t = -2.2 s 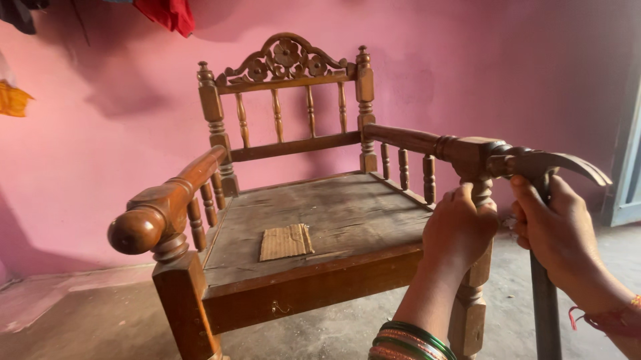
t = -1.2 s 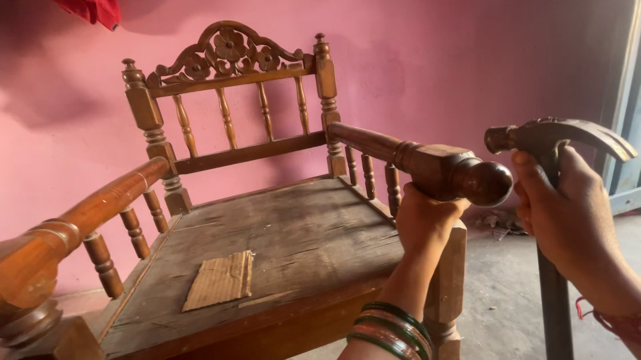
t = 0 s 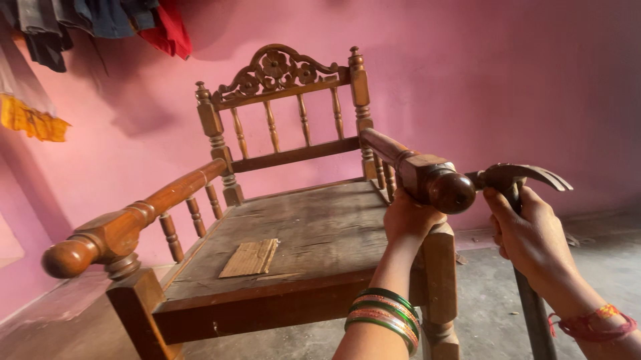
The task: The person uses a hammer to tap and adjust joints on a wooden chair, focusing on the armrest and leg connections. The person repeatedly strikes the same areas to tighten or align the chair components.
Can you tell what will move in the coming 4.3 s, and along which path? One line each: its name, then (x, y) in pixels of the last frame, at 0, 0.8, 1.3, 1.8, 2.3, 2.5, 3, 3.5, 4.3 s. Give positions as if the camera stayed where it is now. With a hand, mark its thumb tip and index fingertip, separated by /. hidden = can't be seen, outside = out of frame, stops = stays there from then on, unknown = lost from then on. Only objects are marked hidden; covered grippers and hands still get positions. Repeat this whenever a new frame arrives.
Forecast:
claw hammer with dark handle: (526, 285) (532, 310) (564, 318) (528, 280) (500, 265) (489, 265) (518, 282) (542, 295) (485, 262)
left hand: (447, 212)/(414, 190) (458, 210)/(416, 195) (452, 211)/(411, 198) (457, 225)/(425, 199) (454, 219)/(420, 207) (457, 221)/(419, 204) (461, 220)/(419, 209) (463, 216)/(425, 209) (478, 233)/(456, 216)
right hand: (487, 190)/(491, 208) (499, 215)/(503, 234) (515, 208)/(516, 229) (497, 188)/(498, 206) (478, 185)/(479, 201) (479, 180)/(478, 196) (504, 189)/(501, 207) (511, 210)/(506, 230) (474, 197)/(468, 210)

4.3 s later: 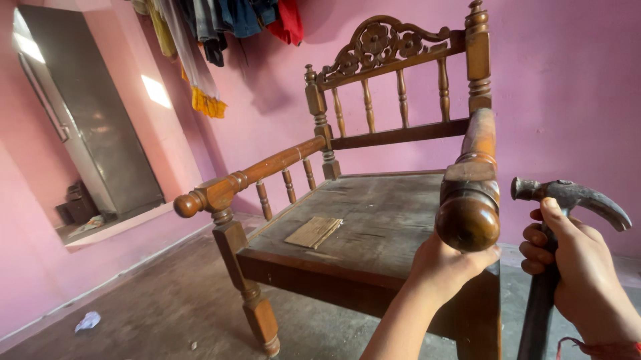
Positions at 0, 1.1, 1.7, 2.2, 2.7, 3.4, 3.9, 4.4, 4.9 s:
claw hammer with dark handle: (542, 290) outside (537, 323) (539, 304) (537, 305) (542, 305) (537, 301) (540, 301) (545, 317)
left hand: (499, 251)/(489, 226) (557, 297)/(501, 245) (522, 216)/(475, 210) (539, 215)/(474, 202) (524, 212)/(474, 202) (508, 215)/(475, 205) (508, 216)/(474, 205) (507, 215)/(474, 206) (534, 224)/(484, 212)
right hand: (550, 208)/(540, 223) (540, 236)/(529, 251) (501, 229)/(492, 231) (524, 221)/(508, 233) (520, 222)/(510, 235) (522, 218)/(502, 228) (521, 222)/(504, 228) (519, 221)/(501, 232) (531, 217)/(512, 227)

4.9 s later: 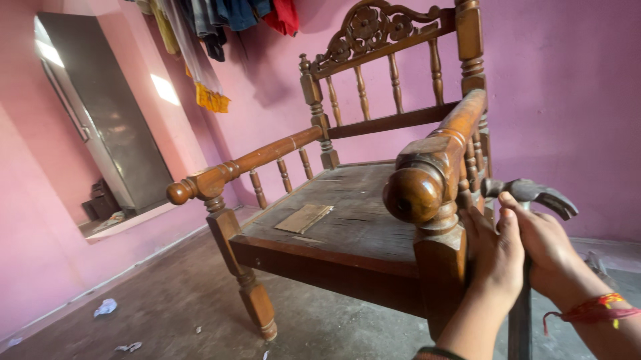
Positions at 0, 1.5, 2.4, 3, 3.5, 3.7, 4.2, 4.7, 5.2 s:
claw hammer with dark handle: (522, 300) (478, 280) (460, 303) (538, 312) (522, 298) (516, 297) (508, 299) (512, 304) (517, 301)
left hand: (506, 206)/(463, 196) (433, 198)/(443, 174) (394, 226)/(399, 202) (491, 231)/(437, 207) (465, 230)/(435, 201) (460, 228)/(441, 199) (456, 228)/(441, 198) stops
right hand: (510, 200)/(492, 210) (479, 177)/(467, 201) (451, 196)/(447, 227) (510, 222)/(515, 251) (495, 217)/(502, 244) (492, 217)/(499, 245) stops

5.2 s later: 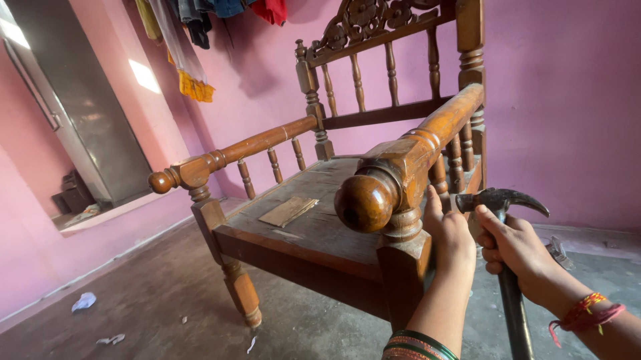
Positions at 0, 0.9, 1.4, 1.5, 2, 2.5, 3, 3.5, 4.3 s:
claw hammer with dark handle: (509, 285) (498, 232) (510, 172) (514, 177) (499, 239) (508, 240) (508, 244) stops
left hand: (448, 211)/(432, 184) (455, 199)/(440, 184) (515, 201)/(469, 173) (540, 196)/(498, 163) (488, 191)/(452, 174) (496, 197)/(460, 176) (496, 198)/(460, 175) (496, 196)/(459, 172) (489, 204)/(458, 182)
right hand: (483, 206)/(489, 233) (486, 159)/(491, 179) (490, 166)/(488, 186) (492, 169)/(489, 190) (492, 167)/(484, 186) (497, 174)/(494, 193) (495, 175)/(494, 197) (497, 178)/(496, 198) (493, 180)/(496, 201)

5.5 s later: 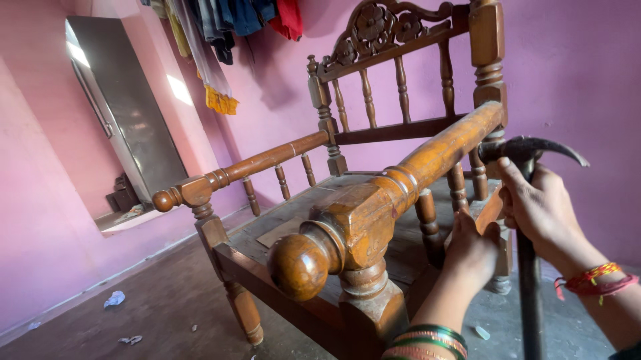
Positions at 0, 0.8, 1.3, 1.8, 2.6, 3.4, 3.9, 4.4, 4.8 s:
claw hammer with dark handle: (528, 258) (522, 245) (512, 244) (519, 255) (488, 297) (501, 302) (511, 324) (517, 334) (518, 332)
left hand: (494, 224)/(459, 206) (427, 173)/(405, 145) (412, 190)/(399, 158) (444, 228)/(436, 175) (439, 264)/(418, 226) (447, 263)/(424, 223) (445, 274)/(423, 225) stops
right hand: (504, 160)/(507, 186) (468, 149)/(487, 180) (464, 152)/(480, 182) (481, 157)/(487, 185) (464, 211)/(470, 238) (468, 210)/(477, 237) (474, 238)/(489, 266) (478, 251)/(491, 277) (475, 247)/(492, 275)

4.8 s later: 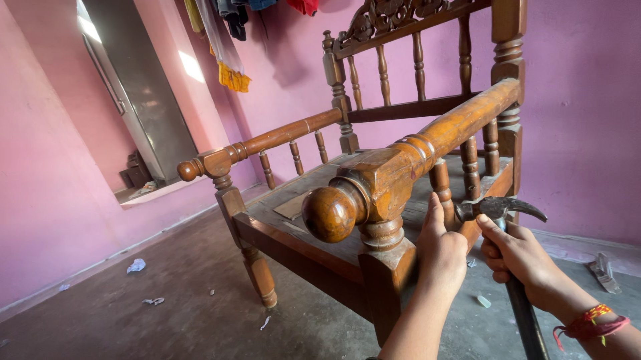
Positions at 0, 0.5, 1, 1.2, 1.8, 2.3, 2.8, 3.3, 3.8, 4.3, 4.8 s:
claw hammer with dark handle: (517, 291) (538, 294) (575, 259) (582, 260) (572, 274) (569, 279) (562, 274) (552, 262) (543, 250) (549, 255) (546, 256)
left hand: (454, 238)/(438, 194) (461, 249)/(445, 200) (481, 261)/(472, 223) (479, 262)/(469, 233) (482, 262)/(472, 227) (480, 264)/(470, 228) (486, 265)/(470, 224) (499, 244)/(469, 210) (509, 252)/(482, 204) (531, 256)/(486, 231) (539, 260)/(488, 222)
right hand: (482, 217)/(496, 242) (490, 223)/(509, 249) (507, 181)/(523, 197) (494, 188)/(514, 196) (487, 207)/(503, 213) (483, 208)/(500, 218) (485, 208)/(499, 219) (524, 183)/(517, 203) (513, 174)/(507, 192) (516, 183)/(510, 200) (514, 183)/(509, 201)

